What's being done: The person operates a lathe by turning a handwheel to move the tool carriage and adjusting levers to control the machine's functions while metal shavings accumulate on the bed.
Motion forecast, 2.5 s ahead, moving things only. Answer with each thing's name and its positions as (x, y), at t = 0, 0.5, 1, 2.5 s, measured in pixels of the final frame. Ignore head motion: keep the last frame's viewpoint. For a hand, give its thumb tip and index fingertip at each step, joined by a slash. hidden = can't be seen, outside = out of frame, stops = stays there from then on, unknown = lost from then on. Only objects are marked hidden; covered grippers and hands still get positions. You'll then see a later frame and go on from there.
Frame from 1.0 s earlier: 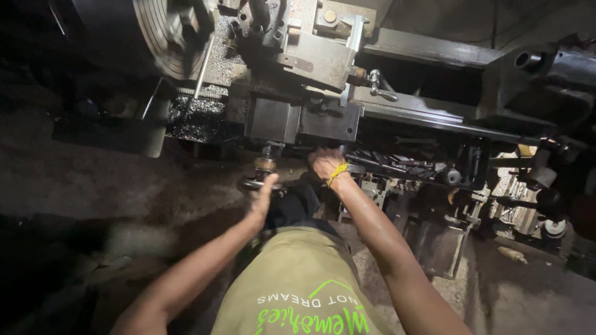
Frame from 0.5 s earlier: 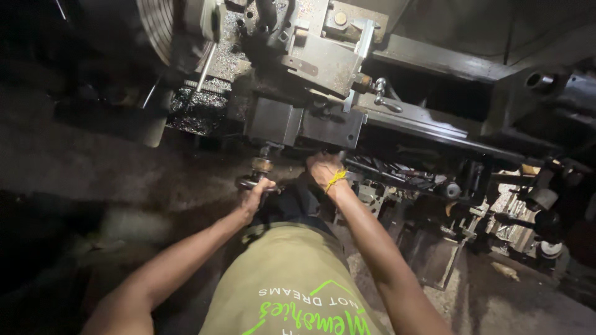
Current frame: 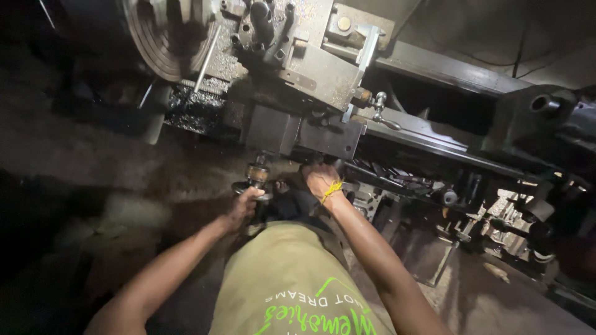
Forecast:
metal handwheel with brass dial: (252, 190) (256, 187) (262, 186) (263, 179)
left hand: (263, 190)/(263, 196) (261, 186)/(267, 193) (260, 182)/(276, 188) (239, 169)/(276, 182)
right hand: (310, 174)/(310, 173) (314, 173)/(314, 171) (313, 170)/(316, 165) (316, 160)/(316, 158)

